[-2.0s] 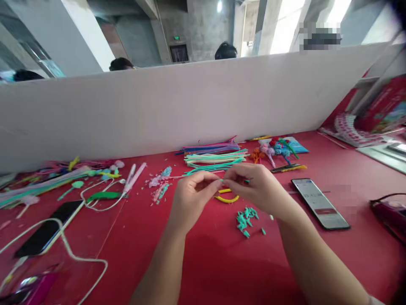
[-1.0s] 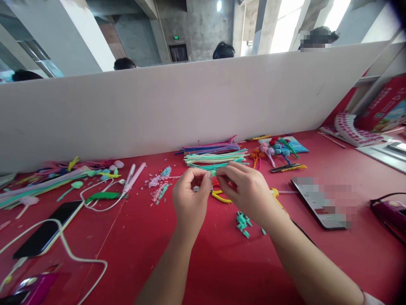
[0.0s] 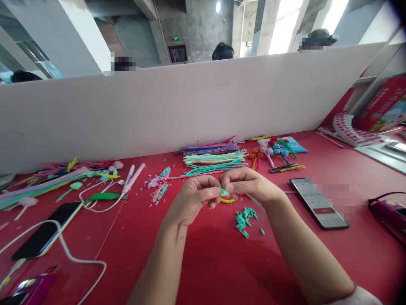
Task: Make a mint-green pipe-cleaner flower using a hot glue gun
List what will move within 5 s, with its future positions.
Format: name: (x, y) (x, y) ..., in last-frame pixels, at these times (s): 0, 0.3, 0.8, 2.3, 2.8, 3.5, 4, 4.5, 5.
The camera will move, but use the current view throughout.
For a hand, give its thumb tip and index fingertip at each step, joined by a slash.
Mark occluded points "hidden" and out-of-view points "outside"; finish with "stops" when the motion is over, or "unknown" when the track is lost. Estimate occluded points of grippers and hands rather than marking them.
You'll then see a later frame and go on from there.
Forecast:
mint-green pipe cleaner: (224, 192) (224, 187) (211, 172) (211, 171) (214, 187) (207, 171) (218, 196) (209, 174) (215, 183)
left hand: (221, 191)/(221, 195) (219, 185)/(218, 188) (208, 173)/(208, 178) (207, 173)/(206, 176) (211, 190)/(211, 195) (203, 173)/(203, 177) (213, 196)/(214, 201) (205, 176)/(205, 179) (211, 185)/(215, 191)
right hand: (226, 189)/(231, 197) (224, 182)/(227, 189) (215, 174)/(214, 178) (214, 177)/(211, 185) (219, 188)/(220, 194) (213, 181)/(210, 187) (221, 192)/(220, 196) (213, 180)/(213, 188) (223, 185)/(223, 194)

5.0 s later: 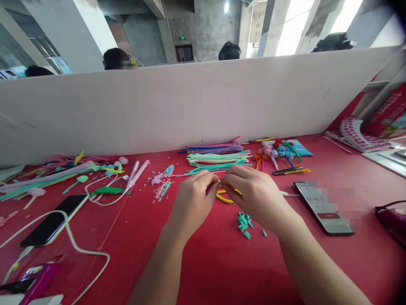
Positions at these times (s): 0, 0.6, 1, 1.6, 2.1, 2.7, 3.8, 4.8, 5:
mint-green pipe cleaner: (219, 181) (217, 172) (219, 177) (224, 177) (215, 170) (224, 180) (232, 203) (222, 175) (223, 175)
left hand: (216, 184)/(219, 189) (213, 174)/(212, 175) (215, 179)/(218, 186) (221, 179)/(217, 180) (210, 174)/(211, 177) (223, 180)/(222, 182) (233, 203)/(227, 195) (220, 177)/(218, 174) (220, 176)/(217, 173)
right hand: (228, 184)/(227, 193) (219, 179)/(225, 192) (224, 184)/(227, 193) (224, 175)/(228, 187) (223, 181)/(225, 190) (231, 182)/(230, 188) (234, 197)/(232, 201) (240, 165)/(232, 165) (239, 179)/(230, 180)

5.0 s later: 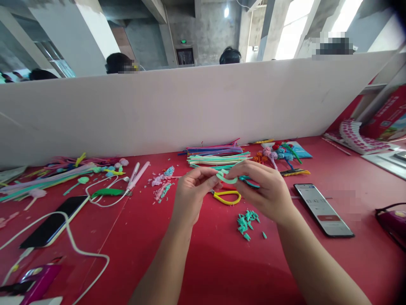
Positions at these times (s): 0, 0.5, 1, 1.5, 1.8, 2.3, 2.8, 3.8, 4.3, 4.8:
left hand: (219, 178)/(217, 174) (218, 177)/(217, 174) (217, 179)/(220, 178) (219, 180)/(221, 178) (219, 179)/(220, 179) (218, 178)/(219, 176) (218, 177)/(217, 178) (221, 181)/(218, 180) (215, 179)/(215, 177) (211, 179)/(213, 179)
right hand: (238, 180)/(229, 182) (234, 184)/(225, 184) (233, 181)/(229, 181) (232, 185)/(229, 187) (232, 186)/(226, 187) (229, 183)/(227, 180) (231, 178)/(226, 180) (228, 178)/(222, 183) (230, 181)/(219, 169) (229, 184)/(227, 188)

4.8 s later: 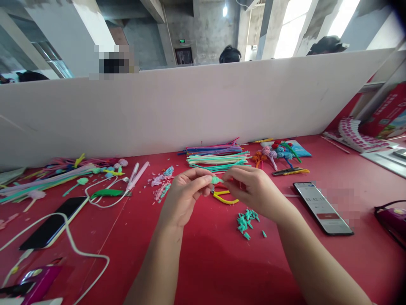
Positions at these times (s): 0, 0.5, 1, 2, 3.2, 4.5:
mint-green pipe cleaner: (216, 180) (211, 169) (212, 169) (203, 169) (225, 173) (213, 205)
left hand: (210, 178)/(212, 178) (218, 173)/(219, 169) (218, 172)/(220, 176) (203, 167)/(205, 168) (229, 177)/(230, 182) (223, 186)/(222, 195)
right hand: (229, 184)/(226, 188) (223, 181)/(220, 184) (221, 182)/(222, 194) (206, 189)/(208, 193) (232, 178)/(230, 172) (230, 189)/(227, 190)

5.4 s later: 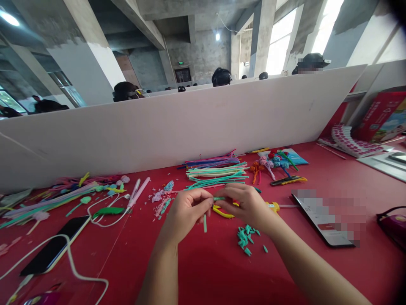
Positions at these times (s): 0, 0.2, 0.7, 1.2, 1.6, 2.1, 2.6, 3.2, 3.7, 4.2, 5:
mint-green pipe cleaner: (214, 201) (218, 198) (220, 197) (220, 217) (221, 218) (218, 201) (220, 199) (221, 209) (222, 198) (226, 198) (225, 194)
left hand: (214, 199)/(214, 208) (214, 198)/(217, 205) (216, 198)/(217, 206) (219, 197)/(224, 198) (216, 197)/(220, 196) (222, 192)/(223, 203) (221, 192)/(230, 205) (224, 197)/(225, 210) (226, 198)/(224, 205) (226, 195)/(229, 206) (225, 193)/(229, 202)
right hand: (219, 202)/(216, 200) (222, 201)/(216, 199) (223, 199)/(215, 197) (222, 193)/(214, 193) (223, 193)/(213, 188) (226, 194)/(219, 192) (226, 192)/(227, 195) (223, 196)/(224, 200) (225, 193)/(226, 194) (228, 195)/(232, 198) (228, 191)/(229, 195)

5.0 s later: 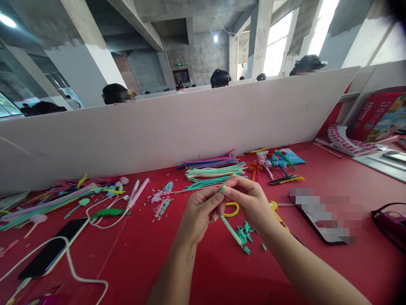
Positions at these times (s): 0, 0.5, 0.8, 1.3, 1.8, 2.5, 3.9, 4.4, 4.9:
mint-green pipe cleaner: (223, 193) (224, 193) (224, 193) (225, 192) (223, 190) (222, 188) (218, 217) (216, 220) (215, 222)
left hand: (224, 191)/(227, 201) (222, 194)/(225, 206) (222, 193)/(226, 206) (223, 193)/(227, 206) (221, 192)/(227, 200) (221, 191)/(224, 199) (222, 195)/(226, 199) (218, 196)/(218, 201) (217, 195)/(221, 201)
right hand: (226, 190)/(227, 193) (224, 195)/(226, 198) (224, 194)/(228, 197) (224, 194)/(230, 196) (223, 192)/(225, 193) (224, 188)/(221, 184) (226, 195)/(217, 195) (222, 197)/(213, 192) (220, 199)/(210, 191)

